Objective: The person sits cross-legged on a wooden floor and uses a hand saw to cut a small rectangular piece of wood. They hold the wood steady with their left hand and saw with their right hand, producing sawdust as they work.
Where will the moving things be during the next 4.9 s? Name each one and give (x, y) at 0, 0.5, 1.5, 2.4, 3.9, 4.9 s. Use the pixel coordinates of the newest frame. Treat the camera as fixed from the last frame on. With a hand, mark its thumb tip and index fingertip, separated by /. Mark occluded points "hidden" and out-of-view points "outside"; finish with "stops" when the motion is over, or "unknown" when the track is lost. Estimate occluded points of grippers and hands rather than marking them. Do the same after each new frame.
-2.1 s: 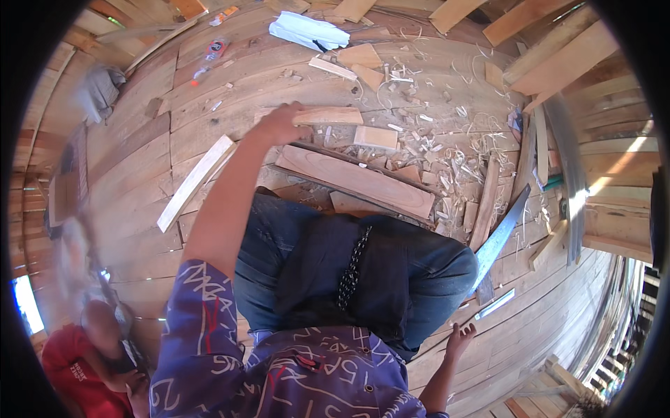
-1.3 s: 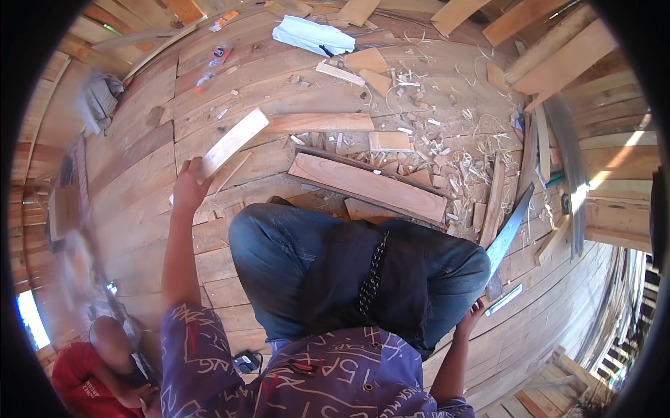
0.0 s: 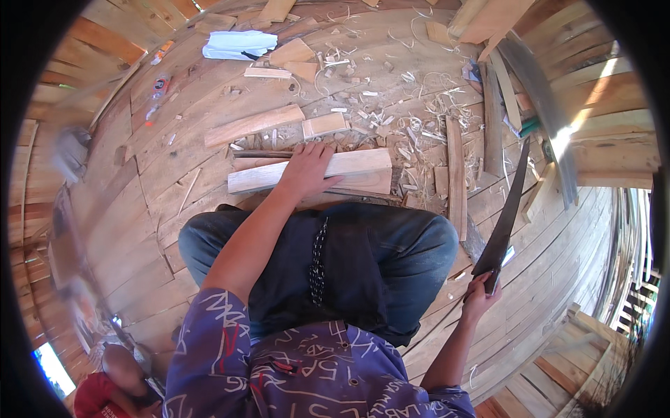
hand saw with wooden handle: (502, 228) (440, 175) (366, 155) (370, 182) hidden (374, 181)
right hand: (479, 279)/(482, 279) (446, 244)/(449, 262) (376, 213)/(385, 231) (378, 248)/(384, 269) unknown

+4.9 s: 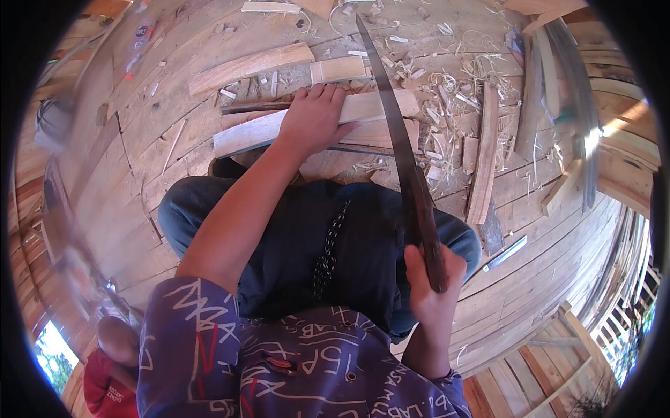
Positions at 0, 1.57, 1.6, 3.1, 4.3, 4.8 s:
hand saw with wooden handle: (404, 157) (400, 161) (406, 171) (404, 144) (419, 171) (411, 151)
right hand: (408, 246)/(417, 269) (409, 256)/(419, 277) (413, 268)/(422, 288) (416, 236)/(424, 257) (437, 278)/(445, 294) (431, 239)/(437, 256)

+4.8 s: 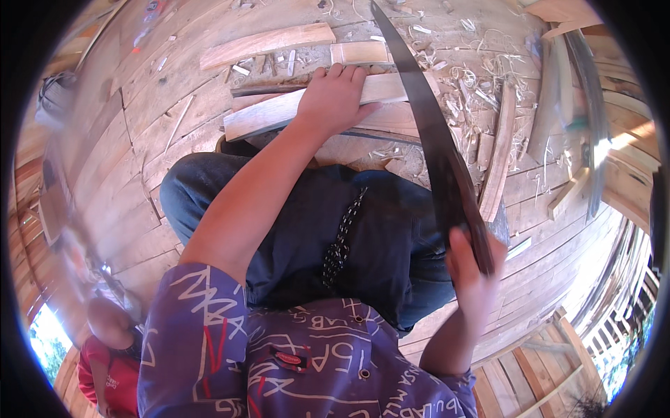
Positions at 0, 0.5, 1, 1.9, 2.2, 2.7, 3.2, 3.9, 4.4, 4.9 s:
pale wooden strip: (332, 97) (331, 98) (329, 98) (306, 79) (321, 95) (329, 123) (338, 120) (327, 117) stops
hand saw with wooden handle: (437, 141) (428, 135) (431, 154) (456, 225) (455, 226) (433, 185) (430, 175) (437, 208) (426, 182) (434, 208)
left hand: (377, 103)/(358, 78) (378, 105)/(361, 77) (374, 105)/(356, 78) (336, 107)/(318, 73) (348, 120)/(337, 83) (359, 134)/(358, 101) (362, 130)/(360, 97) (357, 136)/(350, 103) (358, 137)/(356, 105) (354, 130)/(348, 97)
right hand: (451, 233)/(455, 251) (434, 227)/(442, 246) (439, 254)/(446, 273) (433, 281)/(435, 285) (435, 285)/(438, 291) (447, 288)/(455, 301) (443, 278)/(449, 295) (430, 281)/(437, 294) (440, 270)/(447, 284) (451, 316)/(459, 328)

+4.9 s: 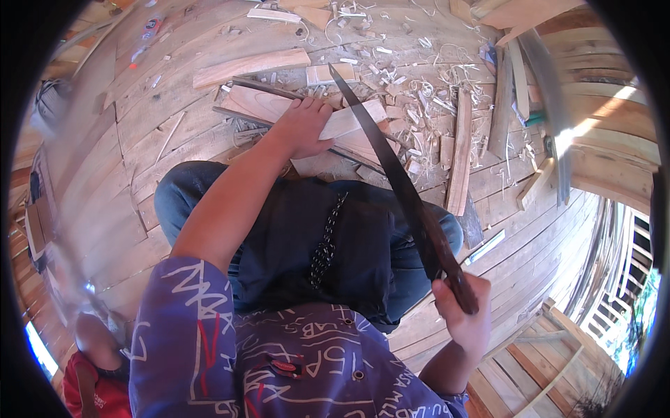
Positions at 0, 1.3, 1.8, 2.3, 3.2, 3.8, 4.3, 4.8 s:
pale wooden strip: (306, 134) (300, 129) (293, 125) (283, 117) (292, 113) stops
hand saw with wooden handle: (403, 188) (400, 183) (407, 184) (395, 170) (403, 176) (406, 182) (405, 179) (409, 177)
reddish board with dark edges: (313, 124) (306, 120) (310, 123) (299, 116) (304, 115) stops
flat brown wood offcut: (320, 167) (320, 167) (320, 167) (320, 167) (335, 156) (350, 158) (357, 158) (356, 163)
left hand: (331, 139)/(326, 110) (328, 127)/(325, 99) (315, 141)/(315, 92) (295, 137)/(305, 85) (329, 175)/(314, 150) (337, 181)/(330, 140) (351, 187)/(339, 149) (359, 171)/(366, 146)
right hand: (433, 284)/(443, 297) (432, 285)/(445, 297) (441, 283)/(450, 295) (426, 263)/(438, 279) (430, 258)/(441, 272) (431, 264)/(442, 278) (429, 264)/(442, 278) (441, 258)/(453, 273)

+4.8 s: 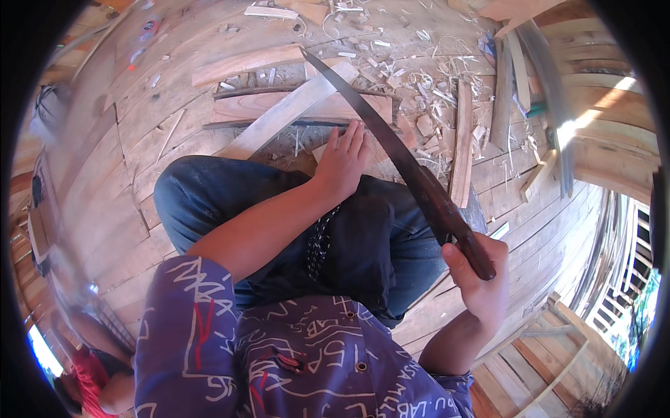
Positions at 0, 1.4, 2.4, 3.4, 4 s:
pale wooden strip: (288, 109) (277, 108) (285, 114) (295, 121) (293, 122)
hand saw with wooden handle: (406, 164) (397, 146) (409, 138) (422, 155) (422, 165)
left hand: (358, 164)/(364, 138) (305, 112)/(282, 88) (314, 115)/(296, 96) (323, 125)/(307, 104) (323, 124)/(308, 101)
right hand: (443, 247)/(455, 262) (449, 234)/(459, 246) (471, 205)/(483, 226) (520, 259)/(509, 277) (523, 288)/(512, 293)

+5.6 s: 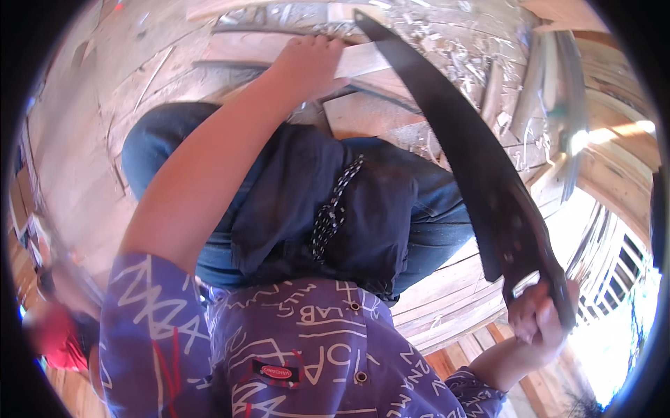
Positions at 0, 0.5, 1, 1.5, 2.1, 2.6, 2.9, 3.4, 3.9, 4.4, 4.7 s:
pale wooden strip: (313, 70) (312, 67) (307, 65) (310, 62) (307, 58) (304, 61) (308, 64) (305, 61) (308, 55) stops
hand saw with wooden handle: (479, 162) (471, 162) (465, 150) (478, 167) (470, 157) (468, 148) (475, 157) (459, 143) (473, 160) (481, 153) (480, 148)
left hand: (340, 75)/(325, 47) (344, 72)/(328, 45) (341, 70)/(324, 43) (341, 73)/(326, 42) (336, 71)/(322, 36) (332, 73)/(319, 41) (344, 77)/(327, 46) (336, 74)/(324, 39) (332, 66)/(319, 31) stops
right hand: (550, 306)/(542, 292) (536, 299)/(517, 302) (534, 294)/(522, 290) (546, 329)/(530, 306) (540, 280)/(519, 286) (539, 256)/(522, 268) (556, 305)/(536, 282) (533, 254)/(513, 265) (542, 293)/(525, 294) (559, 283)/(539, 281) (566, 265)/(544, 271)

